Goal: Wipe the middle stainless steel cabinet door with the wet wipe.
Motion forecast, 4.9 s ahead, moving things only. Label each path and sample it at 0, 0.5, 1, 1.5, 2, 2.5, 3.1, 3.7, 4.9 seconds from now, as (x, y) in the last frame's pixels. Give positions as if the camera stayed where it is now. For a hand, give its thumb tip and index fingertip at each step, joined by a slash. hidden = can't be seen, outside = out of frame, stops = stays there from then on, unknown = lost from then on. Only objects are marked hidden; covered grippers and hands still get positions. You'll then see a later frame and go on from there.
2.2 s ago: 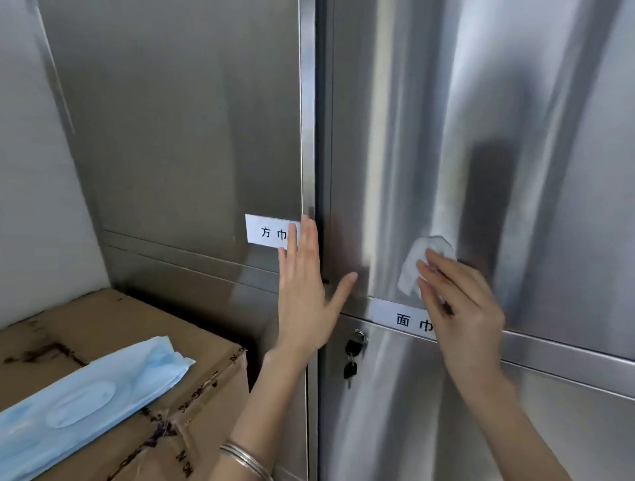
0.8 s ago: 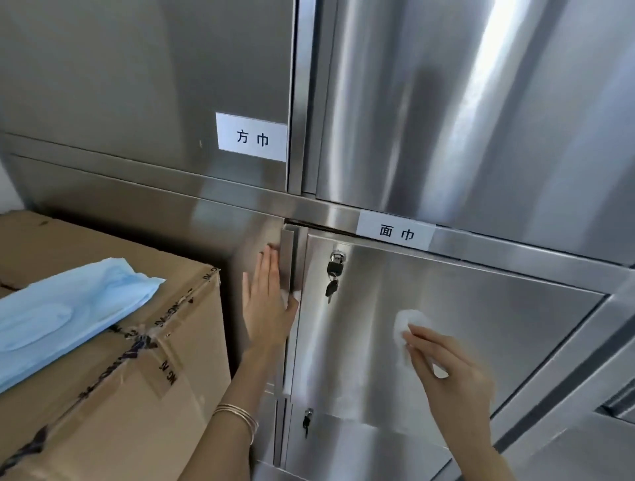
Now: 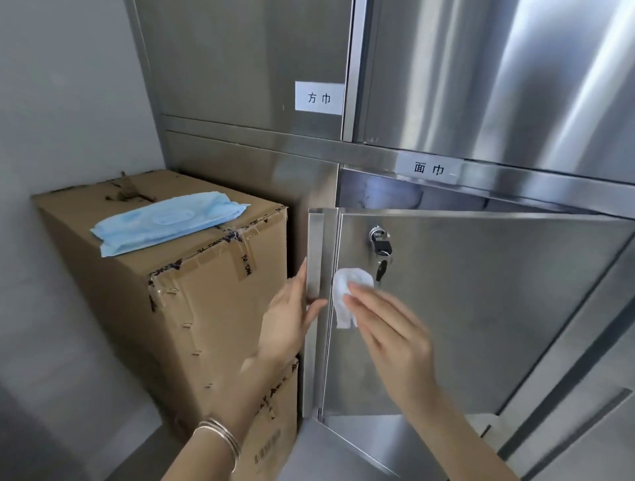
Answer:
white wet wipe: (350, 293) (313, 273) (314, 298) (331, 251) (333, 310) (331, 325) (322, 377) (333, 390) (327, 399)
stainless steel cabinet door with keys (面巾): (456, 317) (428, 363) (422, 427) (420, 442) (417, 443) (420, 461) (424, 465) (422, 476) (424, 469)
left hand: (325, 296)/(307, 259) (335, 319)/(312, 326) (339, 344)/(315, 337) (343, 356)/(319, 353) (342, 358)/(316, 343) (354, 390)/(323, 362) (346, 423)/(313, 381) (336, 427)/(311, 425) (339, 453)/(309, 420)
right hand: (361, 301)/(353, 292) (331, 279)/(316, 274) (340, 305)/(316, 299) (355, 268)/(336, 252) (353, 316)/(326, 298) (351, 335)/(336, 323) (336, 385)/(329, 375) (340, 392)/(335, 386) (341, 397)/(328, 398)

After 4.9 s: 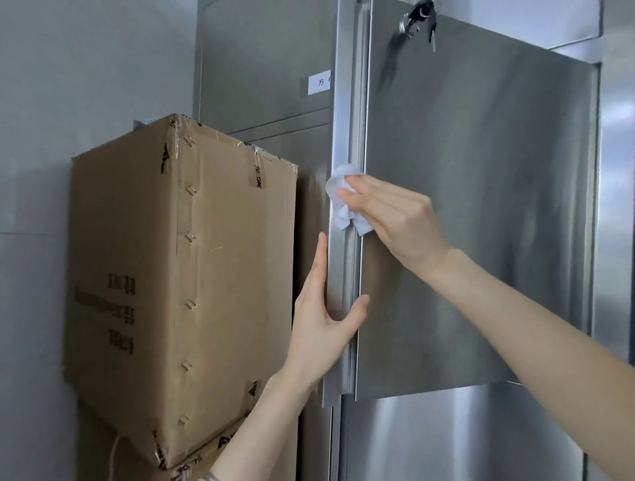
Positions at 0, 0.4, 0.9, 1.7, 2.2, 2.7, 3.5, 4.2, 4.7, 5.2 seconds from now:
white wet wipe: (345, 198) (341, 225) (336, 248) (323, 314) (320, 334) (405, 316) (458, 312) (424, 349) (401, 385) (352, 426)
stainless steel cabinet door with keys (面巾): (481, 208) (481, 209) (473, 204) (469, 214) (469, 206) (464, 210) (453, 221) (448, 242) stops
stainless steel cabinet door with key (地巾): (456, 441) (456, 441) (456, 441) (456, 441) (456, 441) (456, 441) (456, 441) (456, 441) (403, 474) outside
left hand: (366, 295)/(324, 231) (352, 345)/(323, 278) (346, 351)/(319, 285) (338, 171)/(317, 132) (335, 170)/(314, 131) (334, 196)/(312, 157) (406, 319)/(397, 293) (338, 368)/(323, 350) (338, 375)/(325, 358) (321, 430)/(306, 406)
right hand: (362, 196)/(347, 186) (357, 230)/(343, 215) (357, 251)/(339, 239) (342, 314)/(330, 305) (337, 336)/(327, 324) (428, 320)/(413, 307) (464, 315)/(461, 310) (435, 363)/(424, 352) (413, 396)/(402, 385) (361, 433)/(349, 423)

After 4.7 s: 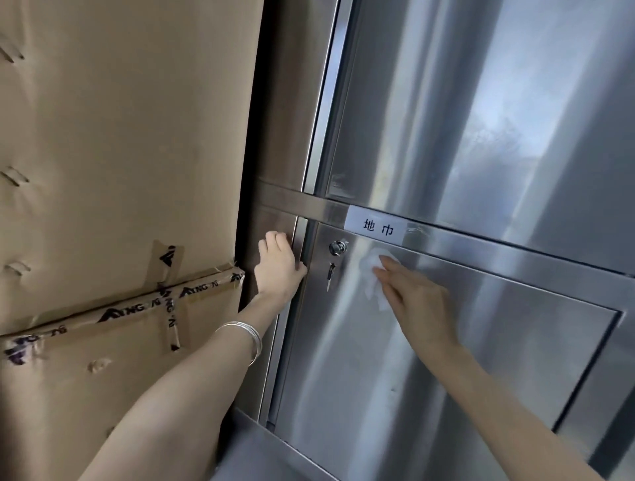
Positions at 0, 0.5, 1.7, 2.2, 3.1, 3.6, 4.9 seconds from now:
white wet wipe: (377, 275) (301, 306) (225, 411) (228, 383) (220, 424) (221, 477) outside
stainless steel cabinet door with key (地巾): (422, 372) hidden hidden hidden outside outside outside
left hand: (295, 264)/(281, 242) (259, 316)/(244, 287) outside outside outside outside/(216, 465) (233, 400)/(235, 422)
right hand: (389, 290)/(379, 274) (314, 317)/(298, 302) (261, 419)/(233, 404) (254, 403)/(231, 379) (239, 428)/(229, 420) (245, 480)/(230, 463) outside

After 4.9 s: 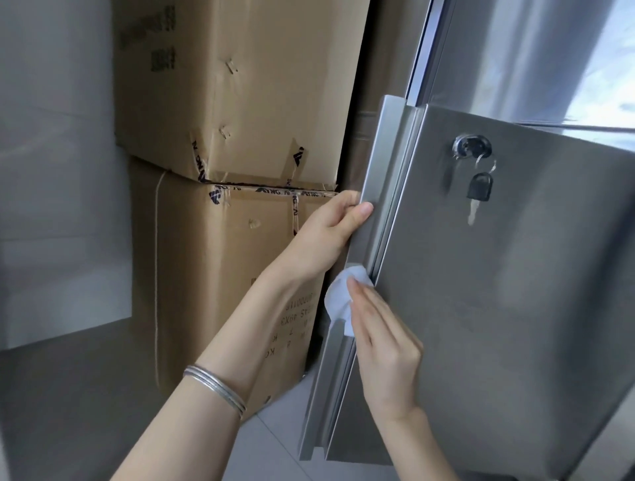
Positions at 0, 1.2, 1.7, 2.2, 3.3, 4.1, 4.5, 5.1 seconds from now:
white wet wipe: (345, 296) (332, 355) (342, 317) (352, 315) (339, 355) (317, 404) (333, 405) (490, 245)
stainless steel cabinet door with key (地巾): (501, 303) (502, 304) (485, 301) (479, 297) (471, 295) (472, 292) (479, 282) (528, 268)
left hand: (370, 203)/(372, 218) (375, 205)/(378, 216) (372, 205)/(375, 216) (371, 204)/(376, 217) (367, 202)/(372, 212) (361, 195)/(354, 215) (359, 193)/(355, 212) (385, 221)/(374, 196)
right hand: (364, 301)/(358, 282) (343, 344)/(338, 337) (356, 318)/(348, 299) (361, 322)/(354, 316) (340, 359)/(335, 360) (320, 405)/(315, 426) (326, 396)/(328, 416) (493, 254)/(491, 256)

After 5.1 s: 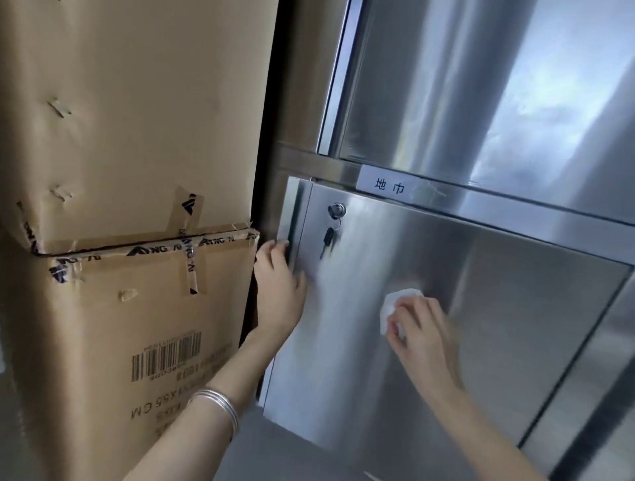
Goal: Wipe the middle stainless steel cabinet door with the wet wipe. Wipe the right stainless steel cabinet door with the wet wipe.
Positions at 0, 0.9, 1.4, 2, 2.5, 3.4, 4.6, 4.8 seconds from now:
white wet wipe: (399, 310) (419, 288) outside hidden hidden hidden hidden hidden
stainless steel cabinet door with key (地巾): (432, 342) (439, 304) outside hidden hidden hidden hidden hidden
left hand: (297, 276)/(285, 247) (336, 283)/(339, 241) outside unknown
right hand: (401, 321)/(399, 324) (422, 314)/(412, 293) outside unknown

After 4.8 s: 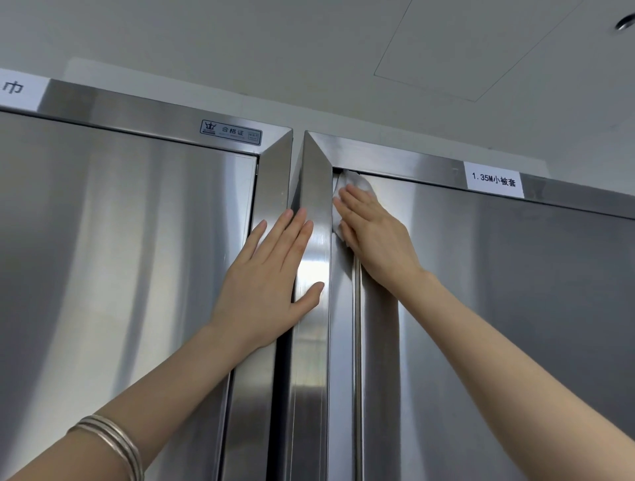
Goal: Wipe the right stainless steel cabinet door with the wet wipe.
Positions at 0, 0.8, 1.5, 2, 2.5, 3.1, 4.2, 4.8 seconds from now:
white wet wipe: (350, 198) (352, 203) (350, 406) (348, 438) (349, 468) outside outside outside
left hand: (317, 276)/(305, 221) (317, 276)/(304, 222) (311, 464)/(301, 382) (309, 480)/(298, 395) outside/(298, 396) outside/(300, 397) outside outside
right hand: (342, 220)/(338, 197) (341, 223)/(337, 197) (340, 450)/(336, 415) (345, 479)/(335, 446) outside outside outside outside

